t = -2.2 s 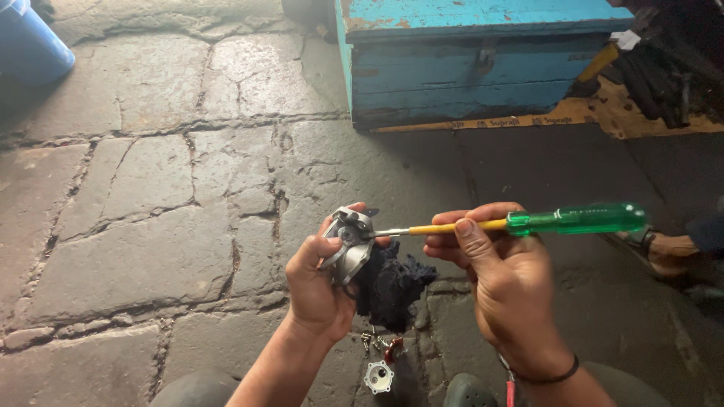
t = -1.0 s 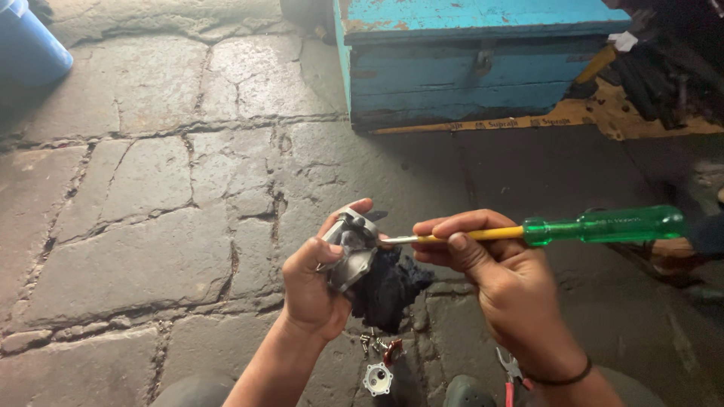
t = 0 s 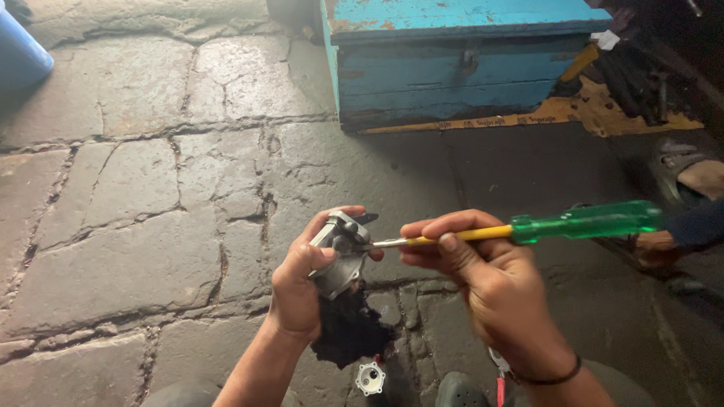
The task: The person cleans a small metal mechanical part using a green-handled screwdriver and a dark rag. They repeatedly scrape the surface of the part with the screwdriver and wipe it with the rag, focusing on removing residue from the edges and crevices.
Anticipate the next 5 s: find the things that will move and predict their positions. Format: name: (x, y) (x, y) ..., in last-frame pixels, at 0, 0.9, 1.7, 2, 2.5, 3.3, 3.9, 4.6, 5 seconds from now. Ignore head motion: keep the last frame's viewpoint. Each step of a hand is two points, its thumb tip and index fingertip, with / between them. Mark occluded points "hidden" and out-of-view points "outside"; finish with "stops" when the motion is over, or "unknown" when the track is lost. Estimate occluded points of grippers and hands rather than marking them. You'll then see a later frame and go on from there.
green-handled screwdriver with yellow shaft: (510, 231) (505, 252) (485, 282) (480, 291) (474, 306) (487, 277) (493, 260) (506, 239) (501, 250)
right hand: (443, 235)/(427, 235) (435, 252)/(418, 250) (416, 268)/(400, 262) (411, 276)/(396, 273) (410, 285)/(391, 279) (417, 265)/(399, 267) (423, 256)/(408, 255) (438, 238)/(421, 236) (427, 250)/(414, 248)

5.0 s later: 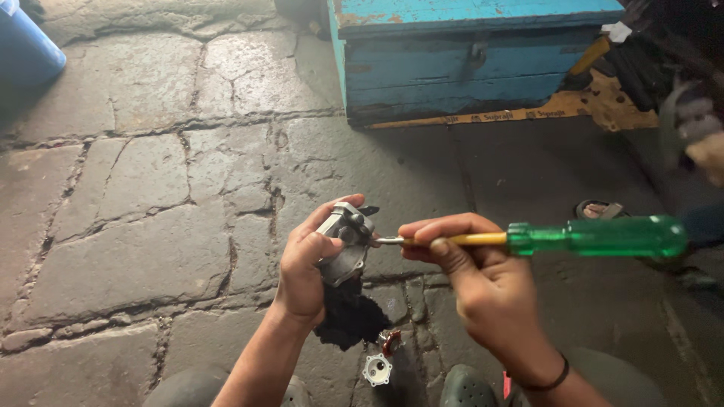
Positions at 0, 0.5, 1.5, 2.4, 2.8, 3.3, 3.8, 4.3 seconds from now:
small silver metal pump housing: (344, 243) (344, 241) (311, 229) (314, 228) (354, 237) (363, 244) (377, 228) (363, 251)
green-handled screwdriver with yellow shaft: (507, 239) (495, 228) (400, 303) (418, 246) (409, 226) (418, 235) (416, 244) (495, 185)
dark rag: (351, 315) (353, 314) (345, 286) (380, 277) (397, 257) (405, 267) (387, 260) (454, 212)
left hand: (332, 243)/(362, 198) (329, 242)/(362, 197) (299, 225)/(306, 221) (295, 228)/(322, 202) (361, 265)/(369, 215) (376, 270)/(377, 215) (378, 272)/(371, 218) (367, 264)/(367, 224)
right hand: (433, 239)/(419, 237) (445, 222)/(426, 223) (362, 297)/(354, 294) (399, 255)/(394, 251) (386, 259)/(382, 226) (398, 266)/(395, 250) (398, 272)/(403, 222) (456, 203)/(447, 203)

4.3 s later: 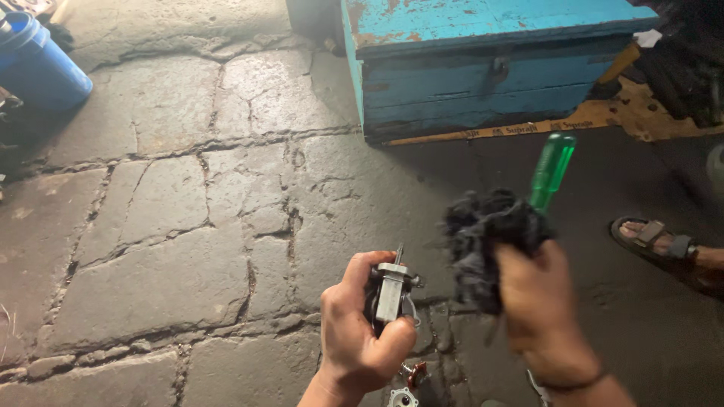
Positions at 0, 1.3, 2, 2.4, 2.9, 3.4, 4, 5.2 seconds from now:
small silver metal pump housing: (393, 296) (394, 281) (365, 274) (359, 270) (383, 285) (380, 282) stops
green-handled screwdriver with yellow shaft: (534, 217) (457, 259) (482, 262) (497, 241) (616, 249) (561, 330) (587, 295) (577, 290)
dark rag: (489, 245) (437, 302) (452, 290) (423, 318) (404, 362) (393, 354) stops
left hand: (398, 313)/(396, 265) (406, 308)/(407, 260) (340, 276)/(390, 240) (335, 271)/(386, 246) (358, 284)/(398, 260) (355, 275)/(395, 254) stops
right hand: (491, 237)/(479, 235) (434, 297)/(429, 272) (445, 280)/(445, 264) (491, 247)/(469, 254) (588, 240)/(533, 258) (499, 311)/(485, 295) (519, 286)/(502, 286) (517, 279)/(499, 271)

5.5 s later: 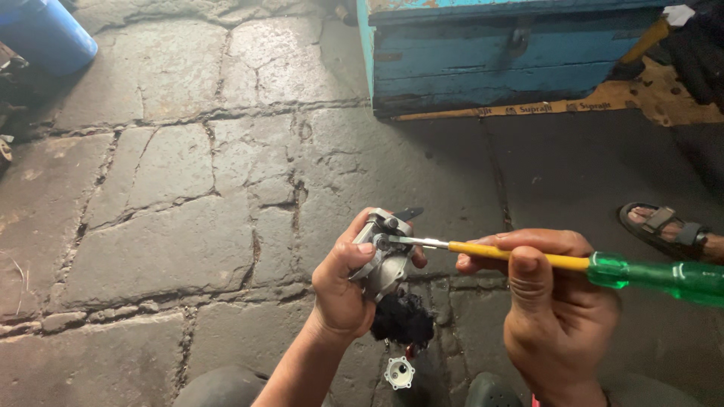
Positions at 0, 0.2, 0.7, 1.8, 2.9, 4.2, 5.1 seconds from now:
small silver metal pump housing: (384, 252) (385, 252) (408, 268) (397, 266) stops
green-handled screwdriver with yellow shaft: (589, 266) (591, 262) (610, 259) (588, 295) (606, 246) (626, 258) (625, 282)
dark rag: (402, 320) (403, 324) (433, 313) (404, 331) (402, 328) (408, 331) (408, 329)
left hand: (364, 247)/(400, 227) (367, 250)/(399, 230) (393, 267)/(417, 246) (379, 264)/(407, 243) (386, 270)/(410, 243) stops
right hand: (525, 254)/(506, 243) (523, 251)/(506, 243) (465, 256)/(468, 251) (441, 268)/(449, 262) (445, 255)/(461, 248) (453, 252)/(470, 244) (447, 258)/(467, 252)

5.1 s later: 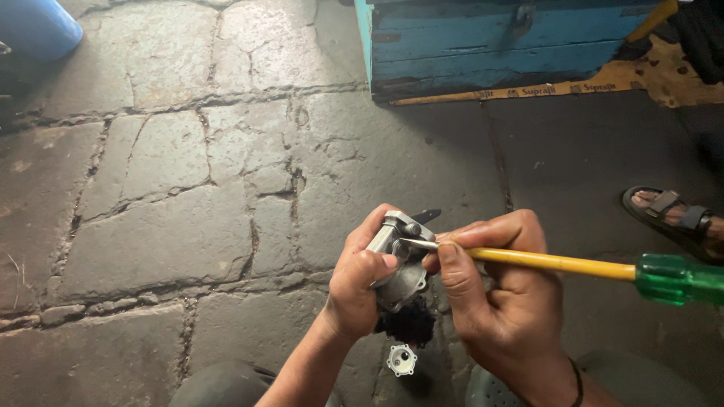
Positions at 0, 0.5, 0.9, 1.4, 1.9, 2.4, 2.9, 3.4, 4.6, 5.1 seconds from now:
small silver metal pump housing: (398, 258) (399, 259) (400, 260) (395, 259) (394, 259) (394, 258) (393, 256) (385, 252) (349, 228) (368, 238)
green-handled screwdriver with yellow shaft: (635, 272) (637, 263) (638, 249) (633, 280) (618, 286) (621, 298) (607, 323) (607, 310) (448, 244) (474, 205)
dark rag: (407, 322) (407, 321) (406, 323) (401, 322) (399, 325) (402, 322) (403, 319) (401, 319) (393, 318) (434, 291)
left hand: (385, 263)/(412, 235) (386, 264)/(410, 235) (384, 263)/(408, 235) (379, 249)/(405, 234) (373, 228)/(403, 232) (379, 233)/(405, 235) (372, 238)/(403, 233) (363, 233)/(394, 224) (313, 212)/(377, 207) (346, 224)/(377, 209)
right hand: (447, 249)/(468, 242) (449, 244)/(469, 240) (451, 244)/(471, 241) (441, 254)/(464, 246) (432, 263)/(455, 252) (430, 266)/(453, 255) (426, 278)/(442, 271) (433, 268)/(446, 263) (414, 272)/(402, 259) (459, 240)/(440, 235)

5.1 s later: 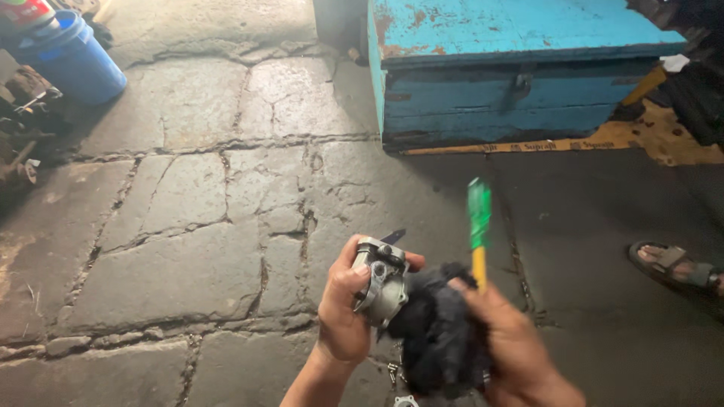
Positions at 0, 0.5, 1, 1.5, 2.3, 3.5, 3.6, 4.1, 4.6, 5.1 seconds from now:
small silver metal pump housing: (380, 279) (409, 289) (393, 289) (391, 286) (389, 290) (391, 288) (392, 290) (389, 291) (380, 283) (385, 285)
green-handled screwdriver with yellow shaft: (478, 251) (449, 242) (482, 231) (453, 243) (500, 229) (581, 218) (583, 236) (566, 267) (557, 276) (533, 284)
dark rag: (441, 333) (438, 322) (452, 317) (424, 313) (466, 311) (432, 288) (425, 284) (409, 272) (396, 322) (399, 325)
left hand: (361, 266)/(389, 252) (416, 294)/(417, 286) (376, 281)/(400, 261) (398, 298)/(404, 273) (369, 288)/(400, 266) (370, 286)/(397, 266) (382, 293)/(396, 272) (385, 294)/(390, 270) (366, 262)/(378, 266) (371, 263)/(387, 268)
right hand: (465, 284)/(447, 278) (423, 286)/(421, 276) (460, 286)/(449, 268) (414, 290)/(417, 268) (512, 271)/(475, 272) (582, 223)/(552, 234) (567, 233)/(546, 242) (513, 278)/(503, 272) (498, 278)/(494, 269) (479, 281)/(482, 272)

